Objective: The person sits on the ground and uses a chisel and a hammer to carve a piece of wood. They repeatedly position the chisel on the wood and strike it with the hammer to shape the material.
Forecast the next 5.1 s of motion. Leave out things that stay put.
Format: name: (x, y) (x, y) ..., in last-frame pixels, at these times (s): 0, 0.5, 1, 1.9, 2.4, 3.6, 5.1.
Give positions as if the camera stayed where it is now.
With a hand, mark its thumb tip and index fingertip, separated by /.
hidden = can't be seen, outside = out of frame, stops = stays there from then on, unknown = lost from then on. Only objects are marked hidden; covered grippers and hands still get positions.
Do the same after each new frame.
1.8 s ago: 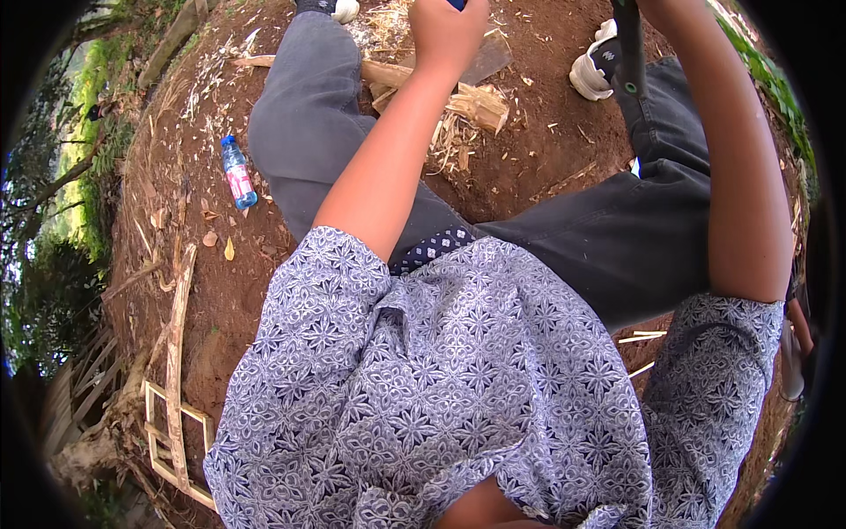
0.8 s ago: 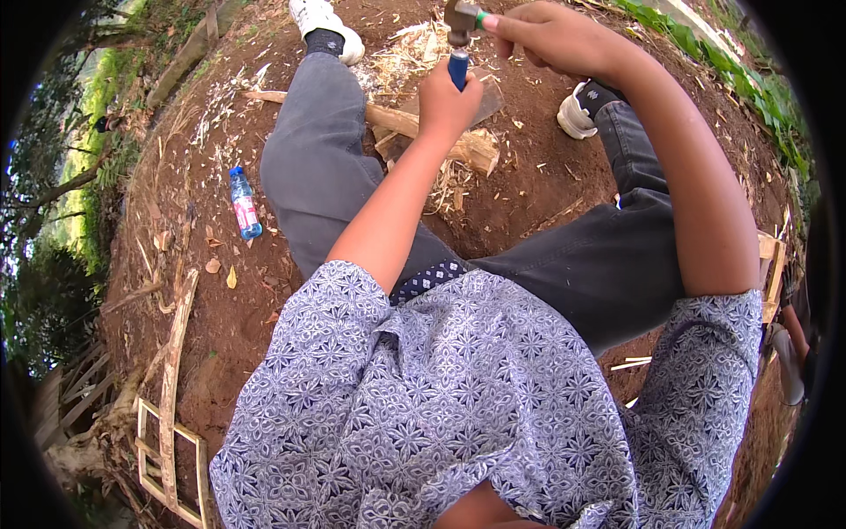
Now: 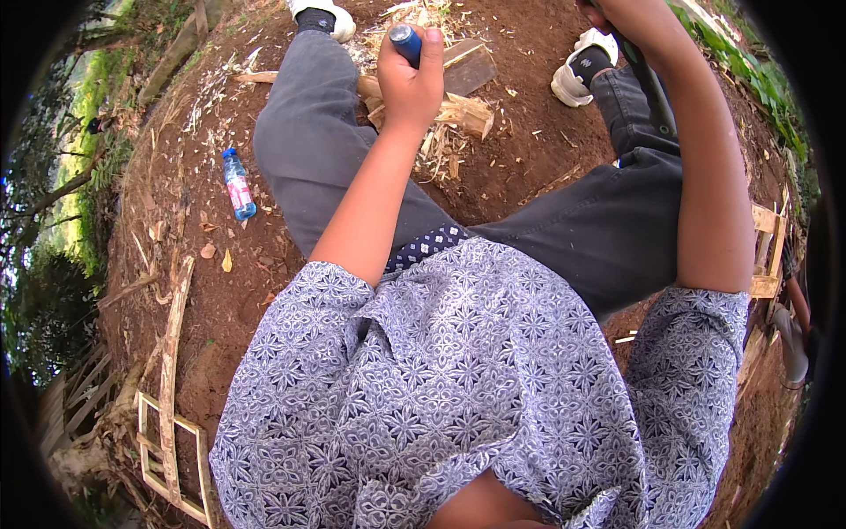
blue-handled chisel: (408, 48) (404, 58) (403, 52) (437, 46) hidden (505, 43) (421, 57)
claw hammer with green and black handle: (634, 61) (647, 90) (651, 101) (539, 52) (584, 82) (567, 100) (544, 95)
long piece of carved wood: (374, 89) (374, 89) (374, 89) (374, 89) (400, 90) (433, 107) (389, 93)
left hand: (431, 31)/(427, 49) (426, 44)/(426, 53) (426, 45)/(426, 55) (374, 9)/(417, 27) (478, 135)/(470, 82) (423, 87)/(437, 63) (442, 42)/(436, 60)
right hand: outside outside outside (480, 71)/(488, 18) outside outside outside

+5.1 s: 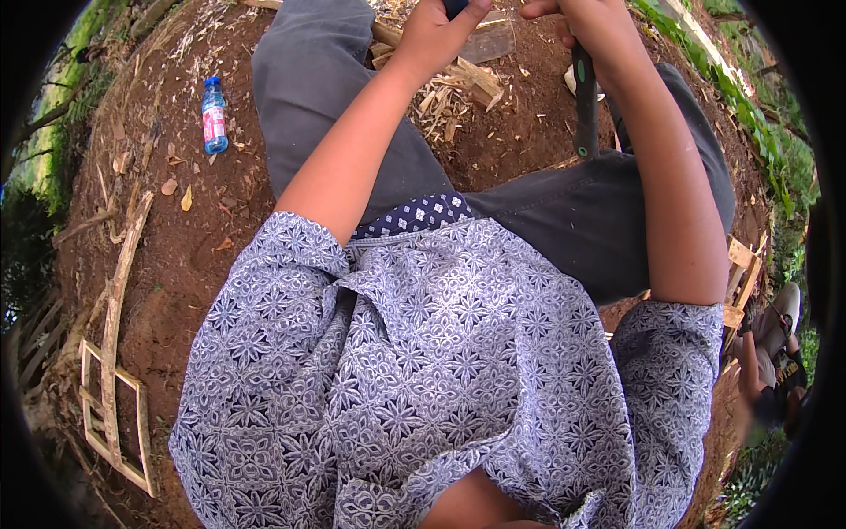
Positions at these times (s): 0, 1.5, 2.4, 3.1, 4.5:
blue-handled chisel: (455, 8) outside outside outside outside
claw hammer with green and black handle: (583, 73) (658, 40) (645, 44) outside (659, 76)
left hand: outside/(469, 15) (520, 8)/(507, 4) (518, 6)/(502, 6) (518, 10)/(499, 5) outside

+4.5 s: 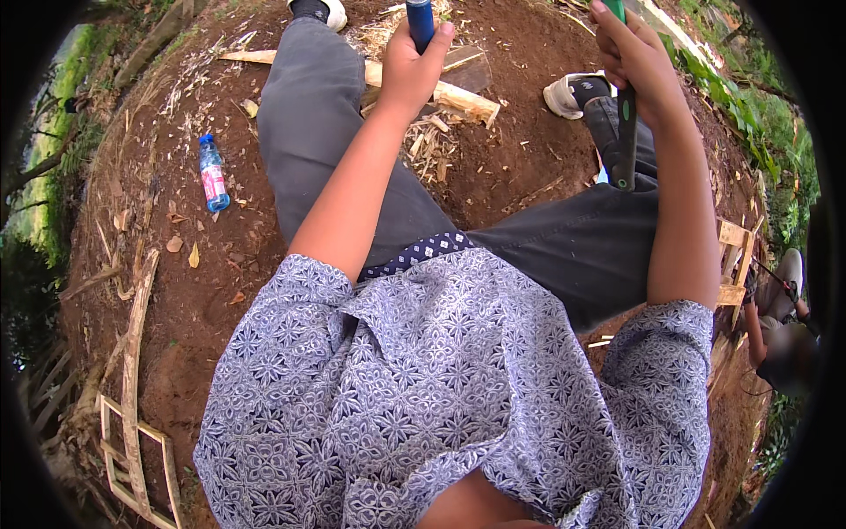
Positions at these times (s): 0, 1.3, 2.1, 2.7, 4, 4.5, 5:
blue-handled chisel: (420, 29) (534, 70) (450, 57) (445, 47) (475, 34) (464, 41) (455, 70)
claw hammer with green and black handle: (625, 95) (590, 123) (505, 111) (537, 87) (639, 46) (613, 72) (635, 78)
long piece of carved wood: (374, 74) (424, 106) (384, 85) stops
left hand: (448, 28)/(438, 35) (402, 91)/(407, 84) (457, 82)/(448, 65) (458, 67)/(449, 50) (481, 57)/(473, 42) (474, 46)/(467, 31) (474, 85)/(465, 85)
right hand: (593, 3)/(600, 26) (528, 22)/(552, 17) (441, 43)/(456, 20) outside outside outside outside

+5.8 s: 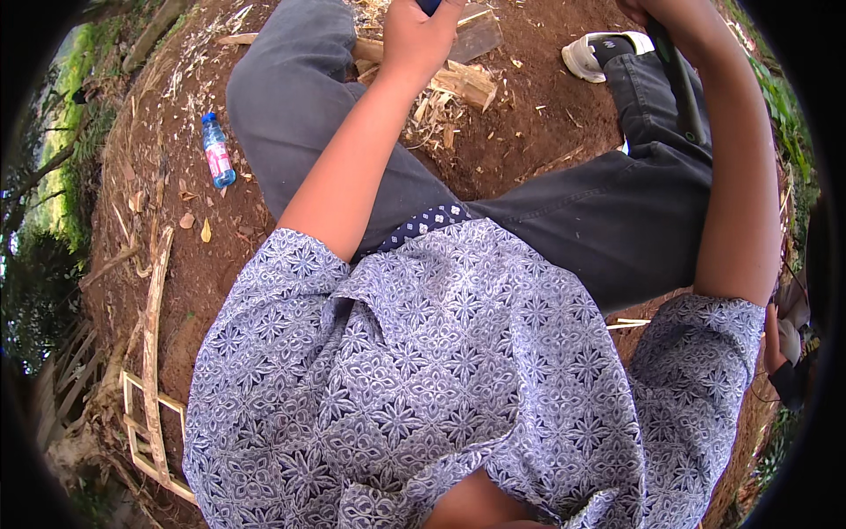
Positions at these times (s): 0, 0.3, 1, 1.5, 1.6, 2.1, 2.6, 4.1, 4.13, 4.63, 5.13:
blue-handled chisel: (428, 7) (424, 8) outside outside (441, 6) outside (451, 18) outside outside outside outside
claw hammer with green and black handle: (669, 58) (660, 58) (612, 55) (603, 27) (620, 44) (612, 48) (615, 28) (683, 67) (681, 66) (684, 66) (678, 63)
left hand: outside/(454, 3) outside/(447, 1) outside/(443, 12) outside/(451, 13) (470, 3)/(452, 21) outside/(442, 8) (479, 21)/(459, 20) outside outside outside outside

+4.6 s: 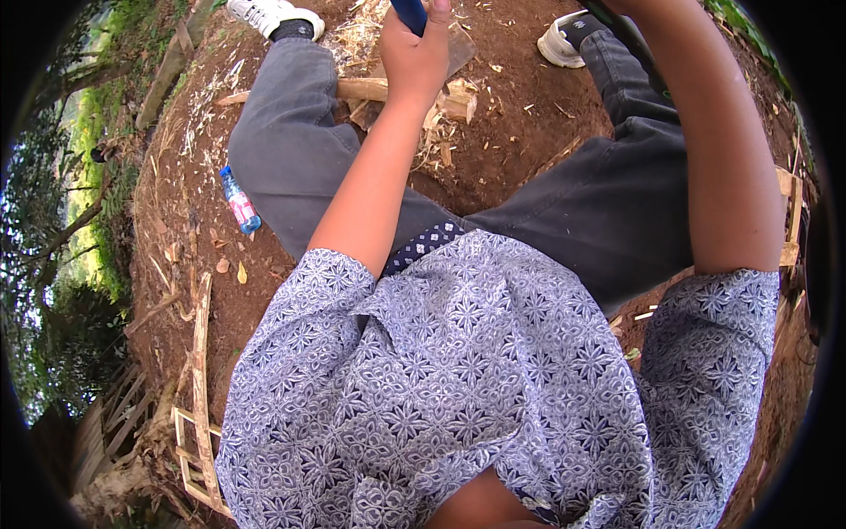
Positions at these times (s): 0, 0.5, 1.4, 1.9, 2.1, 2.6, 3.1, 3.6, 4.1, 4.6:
blue-handled chisel: (411, 17) (407, 17) (423, 13) (422, 11) (415, 13) (439, 17) (404, 20) (404, 12) (395, 158) (420, 4)
claw hammer with green and black handle: (619, 26) (611, 26) (593, 23) (558, 0) (605, 11) (572, 4) (598, 19) (625, 13) (612, 16) (638, 33)
left hand: outside/(430, 20) outside/(423, 8) (459, 6)/(445, 22) (450, 6)/(439, 23) (443, 3)/(436, 19) (470, 11)/(451, 25) (436, 16)/(419, 25) outside/(425, 12) (431, 135)/(416, 156) outside/(447, 3)

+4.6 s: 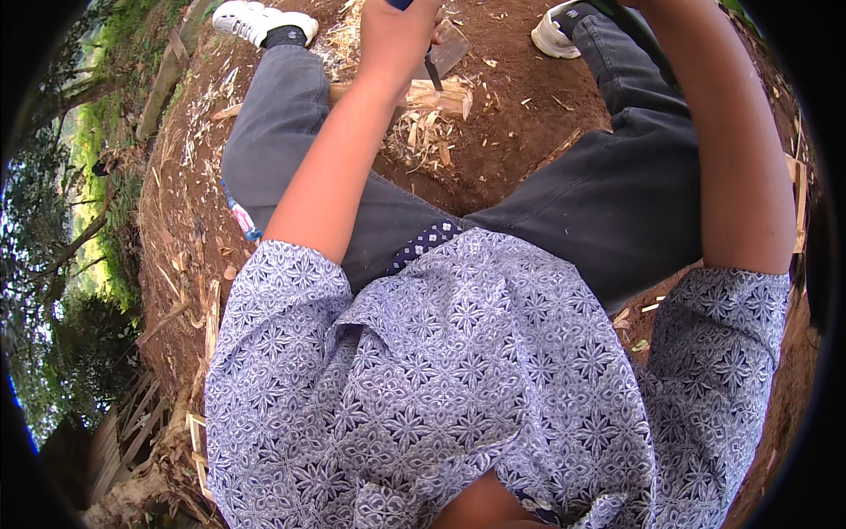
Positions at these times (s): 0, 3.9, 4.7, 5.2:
blue-handled chisel: (403, 5) (362, 42) (360, 43) (352, 44)
claw hammer with green and black handle: (632, 26) hidden hidden outside
left hand: outside/(431, 2) (382, 7)/(376, 25) (382, 8)/(374, 25) (372, 9)/(368, 25)

